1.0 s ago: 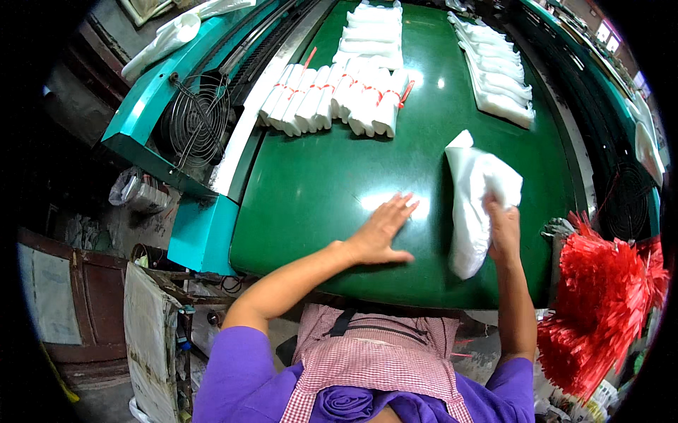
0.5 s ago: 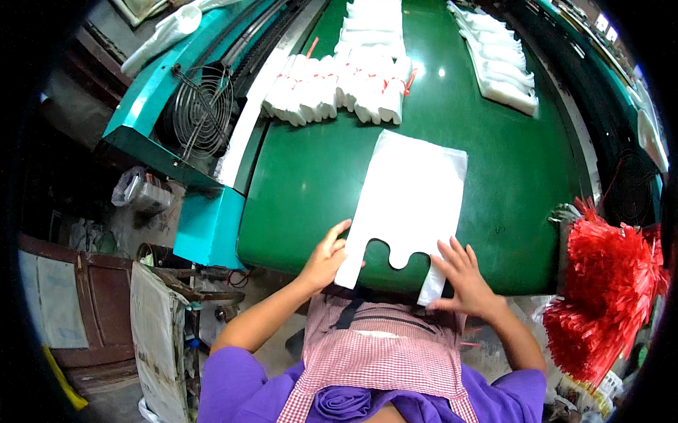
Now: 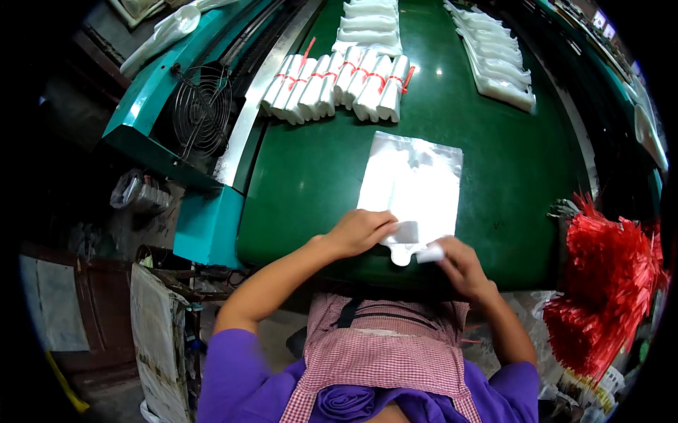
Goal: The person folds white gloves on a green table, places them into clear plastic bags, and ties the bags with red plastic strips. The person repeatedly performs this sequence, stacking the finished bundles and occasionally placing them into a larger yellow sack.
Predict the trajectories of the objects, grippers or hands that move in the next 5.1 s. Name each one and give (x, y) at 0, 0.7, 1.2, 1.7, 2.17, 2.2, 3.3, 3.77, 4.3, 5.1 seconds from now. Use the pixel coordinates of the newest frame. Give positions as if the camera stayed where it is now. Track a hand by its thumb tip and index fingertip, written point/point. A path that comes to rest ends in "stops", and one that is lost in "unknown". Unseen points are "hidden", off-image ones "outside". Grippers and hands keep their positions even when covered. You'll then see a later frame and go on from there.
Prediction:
stack of white plastic bags: (411, 196) (409, 184) (413, 178) (401, 229) (397, 248) (398, 246) (368, 249) (369, 251) (370, 210) (407, 225)
red plastic strip: hidden hidden hidden hidden hidden hidden (537, 231) (532, 228) (442, 215) (396, 187)
left hand: (390, 233)/(388, 230) (406, 218)/(404, 207) (397, 218)/(403, 210) (392, 243)/(399, 237) (374, 275)/(391, 261) (372, 271)/(386, 256) (366, 247)/(372, 239) (364, 250)/(373, 242) (368, 221)/(377, 210) (400, 206)/(400, 205)
right hand: (437, 260)/(432, 250) (413, 237)/(418, 205) (438, 253)/(427, 239) (432, 253)/(415, 238) (409, 284)/(415, 250) (410, 282)/(416, 251) (510, 225)/(498, 223) (530, 229)/(525, 233) (395, 295)/(396, 292) (394, 238)/(398, 239)

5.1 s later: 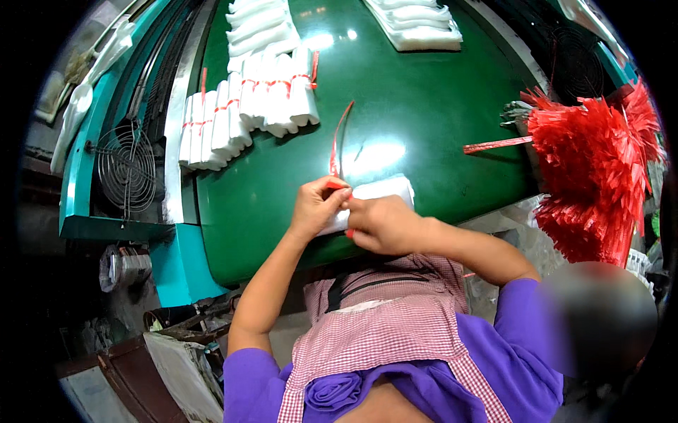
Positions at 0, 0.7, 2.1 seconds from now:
stack of white plastic bags: (362, 205) (342, 208) hidden
red plastic strip: (335, 174) (315, 184) hidden
bunch of white bag bundles with red ties: (247, 108) (247, 108) (358, 186)
left hand: (347, 190)/(347, 189) (290, 158)/(283, 155) (312, 214)/(253, 191)
right hand: (355, 224)/(359, 223) (356, 216)/(332, 194) (421, 179)/(441, 132)

